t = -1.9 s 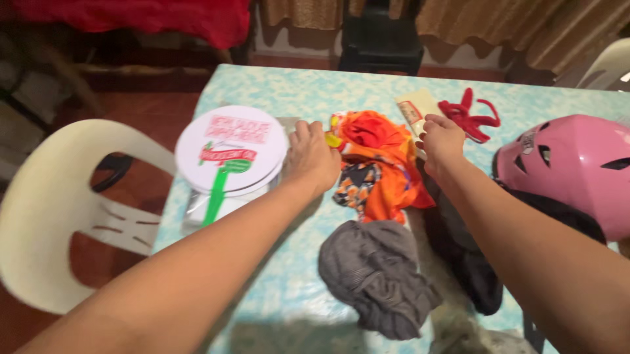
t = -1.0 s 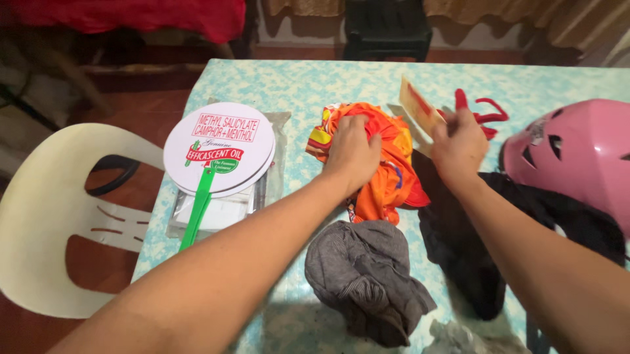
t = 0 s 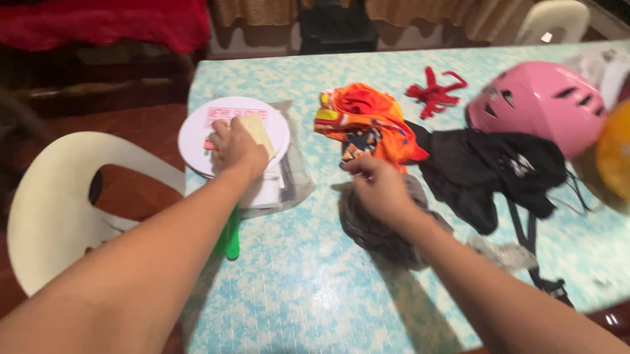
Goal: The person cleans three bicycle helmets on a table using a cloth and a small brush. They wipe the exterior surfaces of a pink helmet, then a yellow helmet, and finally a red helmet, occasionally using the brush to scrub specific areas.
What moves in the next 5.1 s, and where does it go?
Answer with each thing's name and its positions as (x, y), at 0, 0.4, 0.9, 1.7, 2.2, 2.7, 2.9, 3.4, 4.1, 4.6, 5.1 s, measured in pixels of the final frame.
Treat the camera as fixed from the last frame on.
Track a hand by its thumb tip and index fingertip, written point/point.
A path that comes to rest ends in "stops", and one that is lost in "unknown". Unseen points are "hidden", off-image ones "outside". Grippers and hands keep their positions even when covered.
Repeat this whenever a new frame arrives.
small cream packet with red label: (254, 133) (245, 120) stops
small clear plastic bag with gray contents: (500, 255) (482, 257) (468, 188) (373, 119) (273, 144) (284, 136) (272, 144) stops
red fuzzy spider-like ornament: (434, 94) (434, 94) (434, 94) (434, 94) (434, 94) (434, 94) (434, 94) (442, 90) (324, 70) (218, 125) (237, 141)
gray striped cloth: (386, 226) (386, 226) (386, 226) (386, 226) (386, 226) (386, 226) (386, 226) (386, 226) (386, 226) (386, 226) (401, 201)
orange patterned cloth: (369, 126) (369, 126) (369, 126) (369, 126) (369, 126) (369, 126) (369, 126) (387, 119) (377, 123) stops
left hand: (258, 148)/(239, 122) (359, 161)/(351, 130) (453, 189)/(421, 175) (376, 109)/(375, 117) (264, 129)/(267, 135) (273, 136)/(259, 117) (324, 112)/(311, 90) (389, 118)/(381, 96) (315, 84)/(295, 82) (240, 142)/(230, 147) (278, 171)/(245, 161)
right hand: (358, 175)/(348, 166) (491, 262)/(480, 237) (481, 167)/(469, 164) (375, 108)/(366, 117) (274, 159)/(275, 127) (299, 145)/(299, 127) (352, 105)/(348, 96) (433, 109)/(446, 75) (328, 108)/(329, 57) (373, 149)/(369, 134) (396, 196)/(407, 166)

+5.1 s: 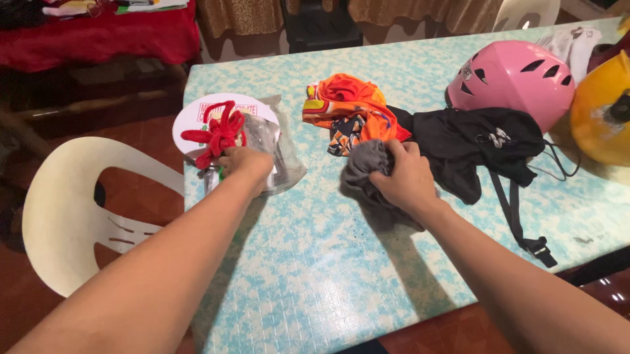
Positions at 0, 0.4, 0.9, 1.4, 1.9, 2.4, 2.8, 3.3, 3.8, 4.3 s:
gray striped cloth: (379, 180) (375, 208) stops
black cord with clear tag: (558, 161) (558, 161) (552, 95) (527, 30) (358, 100) (245, 149) (228, 174) stops
black cloth: (471, 146) (471, 146) (471, 146) (471, 146) (471, 146) (471, 146) (474, 133) (479, 48) (414, 30) (357, 104)
orange patterned cloth: (352, 113) (352, 113) (352, 113) (352, 113) (352, 113) (352, 113) (352, 113) (352, 113) (352, 113) (367, 156)
left hand: (263, 163)/(230, 157) (313, 151)/(278, 139) (487, 121)/(441, 64) (493, 51)/(494, 68) (331, 118)/(328, 131) (228, 157)/(218, 145) (314, 113)/(305, 94) (464, 42)/(455, 36) (334, 38)/(327, 49) (358, 104)/(323, 135)
right hand: (374, 175)/(383, 146) (449, 137)/(451, 127) (509, 74)/(499, 76) outside/(514, 15) (365, 89)/(359, 98) (262, 128)/(258, 137) (411, 127)/(429, 102) (520, 2)/outside (439, 45)/(435, 13) (375, 115)/(371, 118)

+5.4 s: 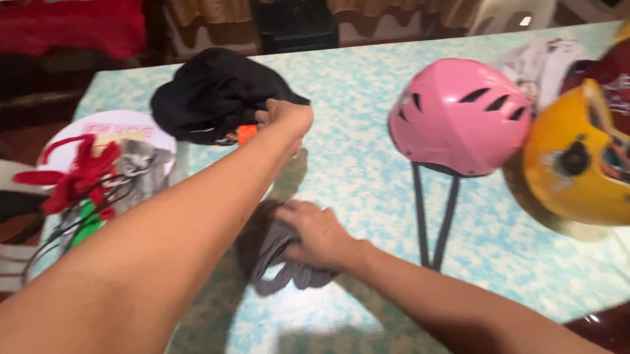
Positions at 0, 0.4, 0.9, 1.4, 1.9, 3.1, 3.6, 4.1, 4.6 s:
gray striped cloth: (293, 248) (463, 116) (447, 107) (443, 160) (483, 148) (427, 152) (422, 163) (420, 163) (407, 162)
orange patterned cloth: (241, 135) (255, 149) stops
pink vented helmet: (461, 116) (431, 115) (430, 123) (386, 153) (419, 119) (381, 213) (386, 219) (382, 247) (368, 248)
left hand: (308, 121)/(276, 109) (390, 103)/(360, 106) (396, 96)/(360, 100) (346, 118)/(306, 132) (383, 93)/(339, 98) (384, 100)/(379, 66) (382, 104)/(359, 117) (378, 119)/(372, 149) (362, 132)/(359, 159)
right hand: (296, 252)/(277, 214) (484, 99)/(484, 83) (479, 95)/(483, 95) (481, 121)/(452, 123) (505, 134)/(481, 126) (418, 127)/(456, 88) (430, 151)/(442, 113) (431, 144)/(431, 106) (405, 133)/(405, 96)

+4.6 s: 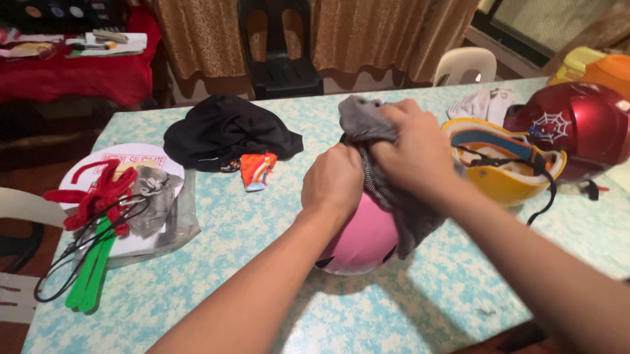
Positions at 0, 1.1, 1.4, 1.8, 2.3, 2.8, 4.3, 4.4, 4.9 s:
gray striped cloth: (389, 167) (391, 175) (485, 177) (546, 166) (471, 206) (456, 203) stops
pink vented helmet: (359, 208) (363, 210) (414, 167) (416, 116) (371, 101) (354, 81) (290, 201) stops
yellow helmet: (504, 160) (504, 160) (504, 160) (504, 160) (504, 160) (512, 151) (362, 125) stops
red helmet with spiderweb sticker: (576, 128) (576, 128) (576, 128) (576, 128) (576, 128) (576, 128) (576, 128) (576, 128) (595, 131)
left hand: (352, 138)/(351, 163) (360, 130)/(358, 155) (370, 131)/(386, 152) (373, 126)/(375, 137) (353, 152)/(337, 141) (326, 116)/(312, 118) (272, 94)/(248, 109) (343, 76)/(319, 84) (620, 95)/(534, 105)
right hand: (385, 141)/(383, 115) (408, 180)/(416, 147) (502, 137)/(516, 104) (577, 154)/(604, 114) (490, 190)/(501, 160) (479, 160)/(492, 133) (443, 105)/(437, 106) (482, 91)/(476, 90) outside

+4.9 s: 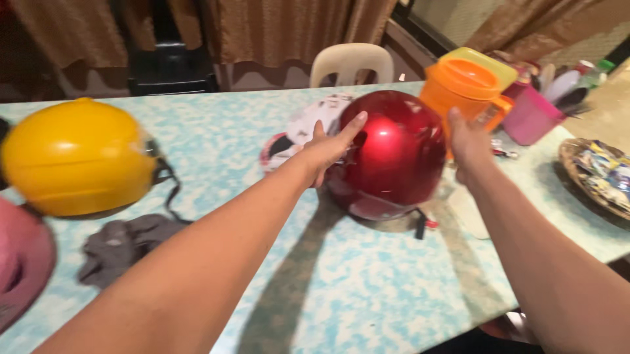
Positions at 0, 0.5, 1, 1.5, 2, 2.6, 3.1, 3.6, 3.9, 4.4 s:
red helmet with spiderweb sticker: (386, 154) (395, 139) (255, 84) (206, 132) (209, 127) (212, 131) stops
white patterned cloth: (313, 126) (313, 126) (313, 126) (313, 126) (332, 144) (325, 124) (355, 167) (486, 192) (603, 203) (573, 199)
left hand: (363, 118)/(312, 124) (393, 119)/(333, 108) (221, 49)/(187, 37) (179, 99)/(136, 91) (207, 108)/(141, 72) (321, 137)/(306, 109) (345, 170)/(304, 149) (500, 175)/(484, 174) (544, 159)/(506, 169) (530, 149)/(497, 162)
right hand: (450, 102)/(446, 106) (462, 96)/(423, 101) (310, 38)/(288, 63) (259, 105)/(253, 124) (331, 144)/(338, 130) (348, 108)/(336, 105) (375, 149)/(358, 152) (512, 195)/(483, 184) (623, 203)/(597, 192) (572, 209)/(604, 198)

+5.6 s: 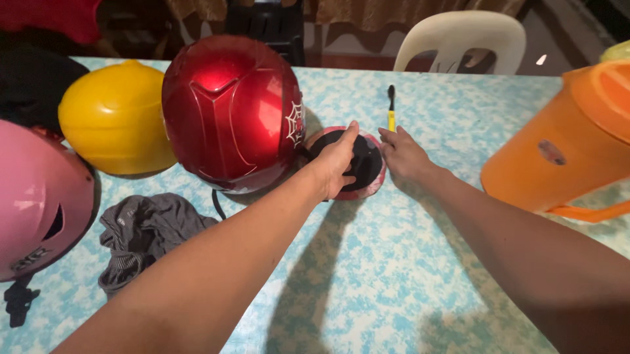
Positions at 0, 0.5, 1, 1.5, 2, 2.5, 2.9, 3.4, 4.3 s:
pink vented helmet: (39, 200) (39, 200) (39, 200) (39, 200) (39, 200) (39, 200) (39, 200) (39, 200) (22, 178)
black and yellow toothbrush: (392, 116) (415, 155) (590, 240) outside (561, 252) (528, 253) (506, 244) (359, 246) (68, 218)
clear shallow plastic container: (614, 302) (614, 302) (614, 302) (608, 292) (472, 216) (440, 198) (438, 192) (460, 196) (460, 196)
left hand: (355, 122)/(351, 141) (384, 137)/(379, 150) (527, 233)/(508, 210) (562, 288)/(542, 252) (431, 222)/(419, 197) (400, 212)/(390, 189) (407, 224)/(393, 200) (263, 213)/(245, 192) outside
right hand: (383, 144)/(381, 130) (434, 180)/(434, 163) (603, 275)/(607, 257) outside (582, 277)/(574, 256) (548, 277)/(542, 260) (534, 269)/(528, 250) (364, 246)/(345, 244) (78, 228)/(86, 224)

